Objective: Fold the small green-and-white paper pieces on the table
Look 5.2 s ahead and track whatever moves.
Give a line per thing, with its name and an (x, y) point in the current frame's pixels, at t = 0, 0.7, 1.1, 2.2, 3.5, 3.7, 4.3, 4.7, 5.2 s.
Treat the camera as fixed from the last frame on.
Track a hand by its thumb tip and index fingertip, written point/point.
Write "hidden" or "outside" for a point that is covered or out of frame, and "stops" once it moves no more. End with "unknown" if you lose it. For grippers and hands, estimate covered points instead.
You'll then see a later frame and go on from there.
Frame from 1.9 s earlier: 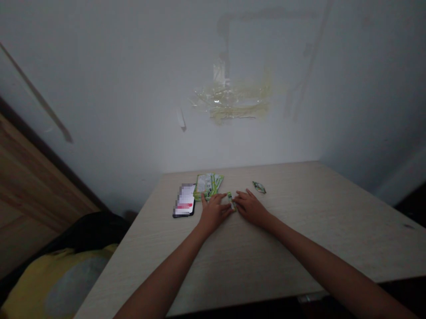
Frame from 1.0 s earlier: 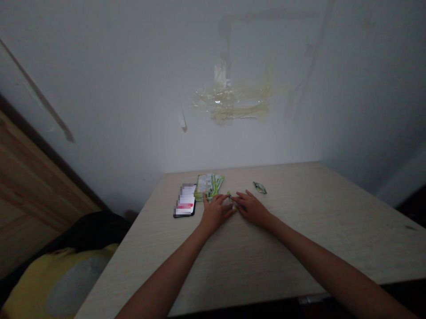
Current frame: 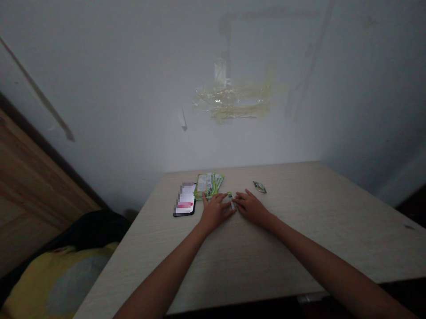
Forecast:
left hand: (234, 211)/(233, 206) (234, 211)/(233, 206) (235, 210)/(233, 206) (231, 209)/(230, 204) stops

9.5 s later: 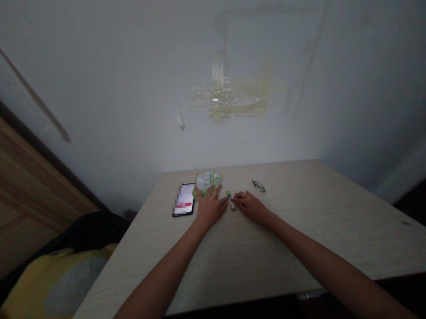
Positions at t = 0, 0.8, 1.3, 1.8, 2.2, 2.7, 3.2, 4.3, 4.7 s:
left hand: (227, 203)/(229, 199) (226, 199)/(228, 194) (226, 199)/(227, 193) (225, 202)/(225, 201) (228, 206)/(227, 204) (228, 204)/(227, 204) (227, 204)/(227, 204) (228, 204)/(227, 198) (223, 208)/(225, 207)

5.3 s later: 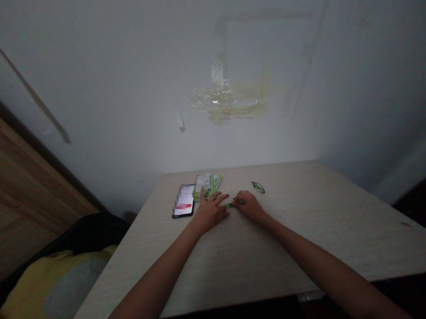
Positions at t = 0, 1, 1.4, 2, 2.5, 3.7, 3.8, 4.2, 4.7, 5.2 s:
left hand: (229, 214)/(228, 212) (231, 213)/(232, 211) (232, 213)/(235, 209) (232, 213)/(235, 210) (231, 211)/(232, 209) (228, 211)/(233, 210) (228, 212)/(232, 210) (231, 210)/(231, 210) (232, 211)/(234, 209) (231, 211)/(236, 205)

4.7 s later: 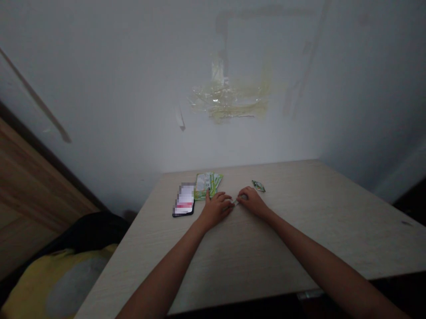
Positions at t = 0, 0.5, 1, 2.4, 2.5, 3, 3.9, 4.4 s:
right hand: (239, 199)/(239, 198) (240, 202)/(241, 203) (239, 202)/(241, 202) (238, 206)/(233, 205) (238, 205)/(235, 203) (239, 200)/(237, 198) (238, 206)/(237, 205) (237, 201)/(236, 201)

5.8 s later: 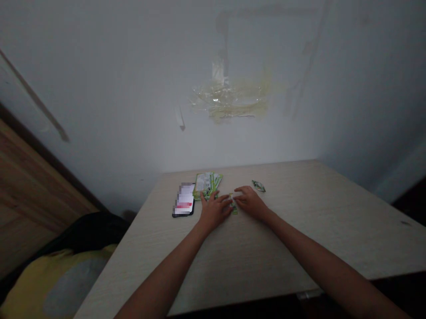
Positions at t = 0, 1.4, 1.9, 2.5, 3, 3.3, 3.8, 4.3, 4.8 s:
right hand: (236, 201)/(233, 200) (242, 215)/(241, 220) (242, 206)/(238, 209) (239, 205)/(234, 204) (237, 198)/(233, 196) (237, 197)/(232, 193) (238, 200)/(234, 193) (237, 203)/(233, 199) (236, 204)/(233, 202)

